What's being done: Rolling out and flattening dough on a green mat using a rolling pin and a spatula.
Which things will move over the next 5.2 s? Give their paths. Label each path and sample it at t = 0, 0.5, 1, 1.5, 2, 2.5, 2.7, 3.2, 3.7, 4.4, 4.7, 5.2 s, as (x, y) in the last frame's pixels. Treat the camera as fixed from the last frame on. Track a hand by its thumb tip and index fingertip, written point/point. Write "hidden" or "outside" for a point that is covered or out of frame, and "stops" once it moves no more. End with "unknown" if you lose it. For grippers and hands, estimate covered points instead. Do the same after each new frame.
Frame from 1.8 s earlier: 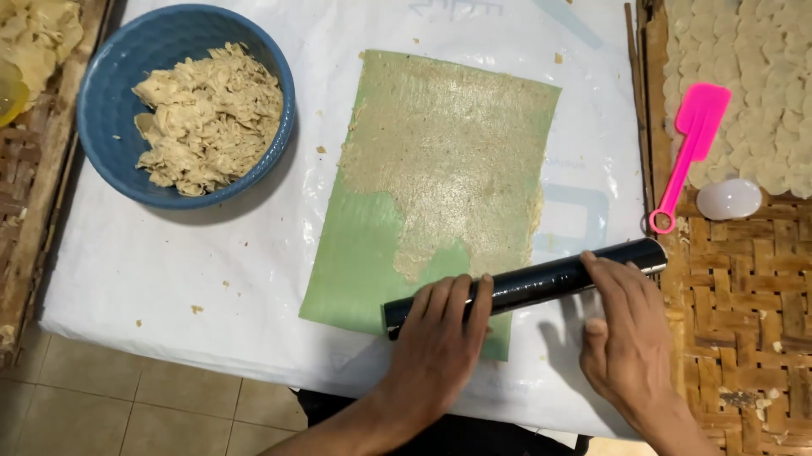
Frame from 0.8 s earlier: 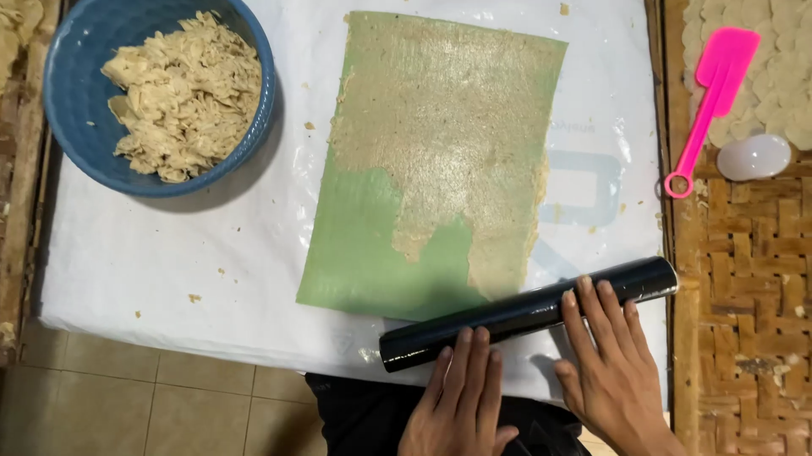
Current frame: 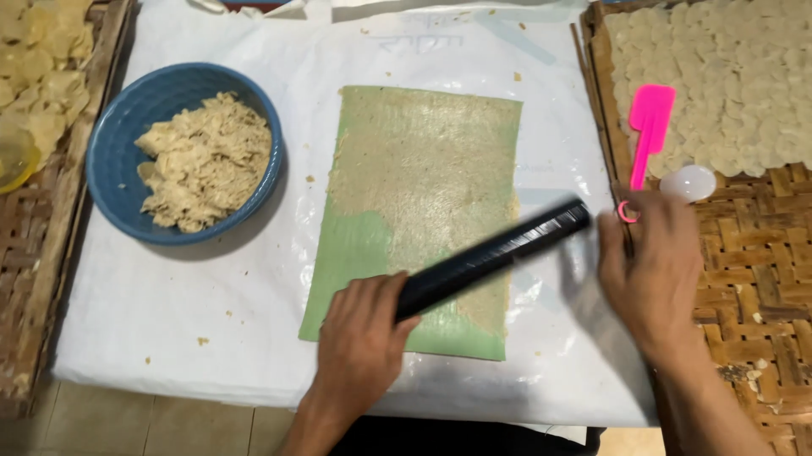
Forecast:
black rolling pin: (480, 263) (310, 217) (315, 219) (318, 219) (320, 217) (319, 214) (320, 213) (322, 217) stops
pink spatula: (644, 146) (651, 132) (572, 172) (541, 182) (535, 237) (532, 309) (532, 343) (579, 346) (555, 311) (550, 266) (514, 275) (582, 316)
left hand: (419, 313)/(403, 274) (321, 288)/(329, 261) (322, 290)/(329, 260) (323, 290)/(330, 258) (325, 289)/(331, 259) (326, 288)/(330, 257) (326, 287)/(331, 257) (328, 291)/(333, 261) (328, 290)/(333, 262) (326, 292)/(332, 263) (327, 295)/(332, 264) (328, 299)/(332, 266)
right hand: (608, 215)/(622, 188) (644, 169)/(678, 183) (588, 197)/(589, 183) (541, 209)/(549, 194) (537, 284)/(551, 238) (537, 382)/(549, 321) (536, 424)/(554, 358) (615, 409)/(611, 373) (583, 362)/(568, 362) (573, 313)/(548, 318) (535, 331)/(546, 311) (624, 364)/(623, 360)

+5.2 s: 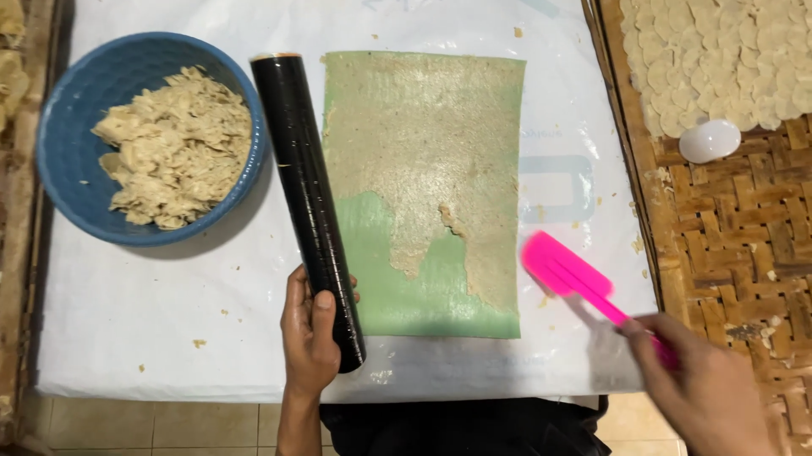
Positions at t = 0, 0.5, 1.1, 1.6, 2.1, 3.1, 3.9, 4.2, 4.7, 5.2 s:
black rolling pin: (311, 212) (315, 211) (319, 215) (328, 215) (408, 161) (469, 172) (471, 221) (466, 228) (473, 236) (475, 284)
pink spatula: (590, 291) (602, 313) (627, 184) (638, 143) stops
green mat with flattened dough: (422, 191) (422, 191) (422, 191) (422, 196) (422, 209) stops
left hand: (327, 295)/(328, 259) (332, 294)/(332, 260) (332, 294)/(335, 261) (340, 294)/(333, 256) (383, 277)/(366, 226) (414, 262)/(395, 212) (435, 236)/(429, 189) (447, 265)/(417, 189) (453, 264)/(422, 201) (436, 328)/(422, 286)
right hand: (636, 337)/(633, 333) (657, 363)/(641, 360) (642, 245)/(649, 221) (461, 369)/(446, 330) (490, 307)/(485, 286) (473, 240)/(465, 231) (498, 205)/(495, 166) (488, 225)/(502, 159) (503, 240)/(516, 180) (486, 371)/(494, 298)

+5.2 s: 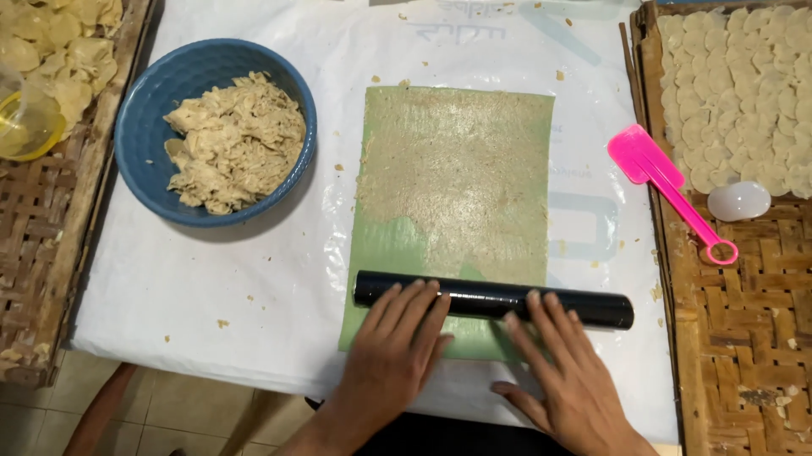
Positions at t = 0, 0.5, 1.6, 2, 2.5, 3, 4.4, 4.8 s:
black rolling pin: (494, 300) (491, 245) (446, 219) (301, 192) (383, 103) (393, 73) (410, 86) (400, 73)
green mat with flattened dough: (453, 218) (453, 218) (450, 220) (490, 183) (516, 179) stops
left hand: (451, 337)/(443, 294) (454, 258)/(460, 219) (404, 302)/(387, 253) (311, 302)/(292, 261) (387, 156)/(387, 140) (369, 110)/(369, 99) (407, 141)/(410, 125) (406, 127)/(400, 116)
right hand: (493, 389)/(510, 316) (493, 373)/(495, 334) (474, 359)/(454, 325) (556, 300)/(538, 265) (557, 262)/(559, 238) (278, 124)/(276, 96) (286, 84)/(256, 44) (519, 170)/(532, 152)

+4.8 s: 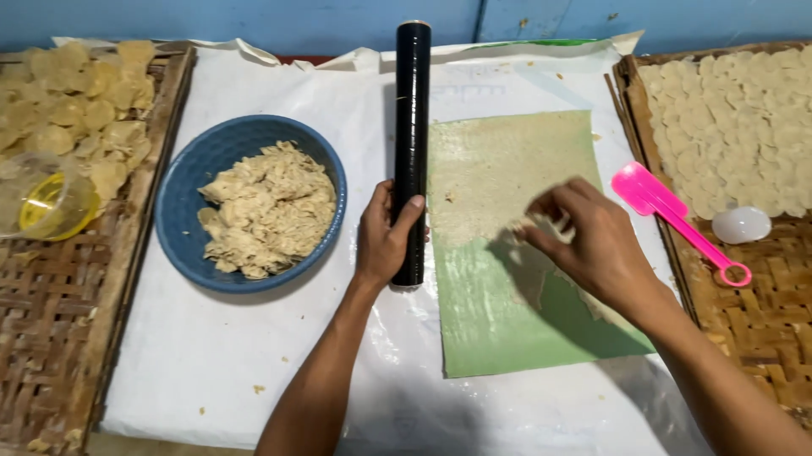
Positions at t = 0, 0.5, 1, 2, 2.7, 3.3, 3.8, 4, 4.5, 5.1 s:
black rolling pin: (410, 155) (412, 156) (522, 162) (522, 265) (528, 272) (518, 265) (525, 292) (531, 309) (535, 339) (521, 262)
left hand: (419, 200)/(411, 189) (421, 203)/(414, 192) (478, 247)/(469, 197) (519, 283)/(497, 231) (513, 291)/(488, 242) (512, 277)/(480, 233) (511, 270)/(478, 227) (523, 323)/(491, 268) (516, 353)/(515, 316) (510, 223)/(479, 190)
right hand: (528, 231)/(537, 214) (565, 298)/(553, 275) (590, 305)/(574, 265) (570, 241)/(572, 193) (572, 264)/(587, 208) (563, 243)/(575, 194) (568, 263)/(576, 210) (584, 307)/(592, 249) (615, 353)/(616, 292) (566, 205)/(576, 166)

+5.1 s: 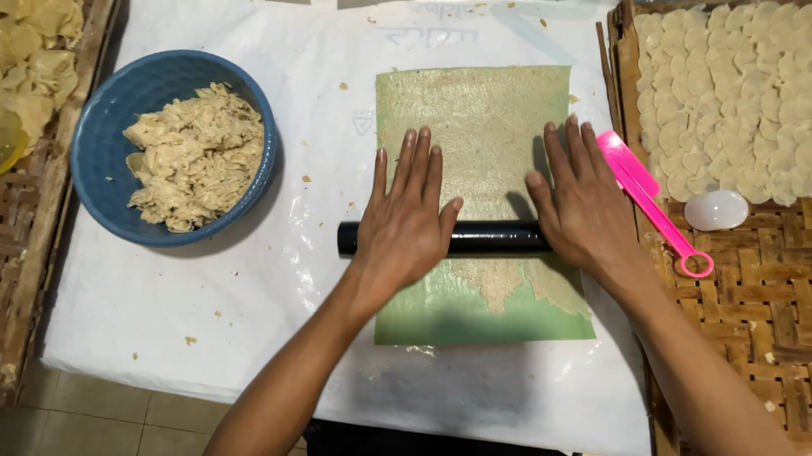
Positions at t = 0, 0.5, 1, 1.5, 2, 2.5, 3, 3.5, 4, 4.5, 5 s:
black rolling pin: (472, 238) (480, 310) (477, 322) (473, 255) (483, 318) (480, 285) (466, 334) (458, 329) (466, 342) (465, 345) (459, 291)
left hand: (460, 195)/(434, 153) (464, 358)/(448, 301) (452, 347)/(449, 303) (487, 238)/(446, 183) (487, 377)/(460, 311) (498, 312)/(461, 237) (454, 357)/(441, 328) (453, 352)/(441, 325) (473, 365)/(454, 316) (470, 360)/(462, 325) (470, 305)/(458, 267)
right hand: (530, 177)/(551, 132) (541, 341)/(560, 281) (549, 365)/(558, 318) (514, 212)/(525, 159) (532, 349)/(554, 289) (529, 303)/(547, 241) (464, 253)/(460, 221) (407, 163)/(409, 158) (549, 249)/(552, 238) (528, 283)/(528, 277) (541, 248)/(549, 229)

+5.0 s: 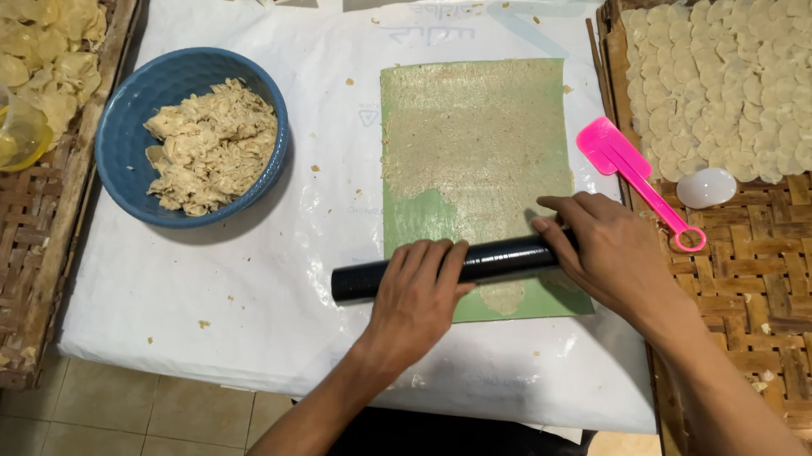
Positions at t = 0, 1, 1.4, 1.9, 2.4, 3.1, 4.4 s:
black rolling pin: (463, 265) (482, 312) (474, 292) (469, 238) (481, 293) (409, 164) (407, 170)
left hand: (474, 278)/(462, 243) (488, 359)/(481, 322) (477, 311)/(472, 271) (471, 205)/(442, 161) (455, 315)/(466, 268) (396, 186)/(390, 155) (389, 169)/(379, 183)
right hand: (540, 220)/(547, 203) (573, 365)/(581, 307) (560, 278)/(559, 241) (519, 185)/(530, 138) (564, 350)/(557, 329) (481, 290)/(472, 271) (265, 96)/(265, 96)

